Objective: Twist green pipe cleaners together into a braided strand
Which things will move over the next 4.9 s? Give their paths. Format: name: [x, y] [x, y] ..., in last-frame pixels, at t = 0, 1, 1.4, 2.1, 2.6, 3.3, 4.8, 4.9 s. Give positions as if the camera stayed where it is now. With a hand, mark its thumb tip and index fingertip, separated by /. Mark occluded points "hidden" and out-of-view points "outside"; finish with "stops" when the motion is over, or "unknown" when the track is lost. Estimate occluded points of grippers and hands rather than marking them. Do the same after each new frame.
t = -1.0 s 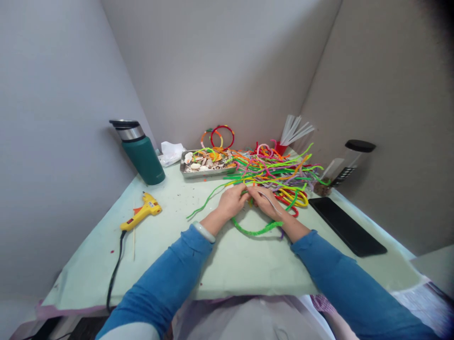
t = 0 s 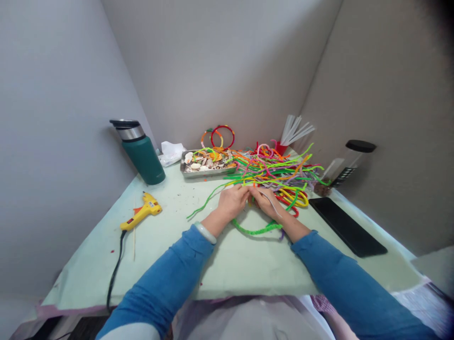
left hand: [248, 193]/[248, 195] [247, 193]/[248, 192] [247, 194]/[251, 188] [240, 185]/[240, 197] [244, 185]/[242, 198] [243, 182]/[244, 198] [247, 190]/[244, 196] [247, 191]/[243, 196]
right hand: [251, 189]/[252, 202] [249, 192]/[255, 204] [248, 193]/[252, 202] [244, 197]/[245, 198] [246, 197]/[244, 190] [247, 195]/[243, 193] [252, 188]/[249, 191] [251, 188]/[248, 191]

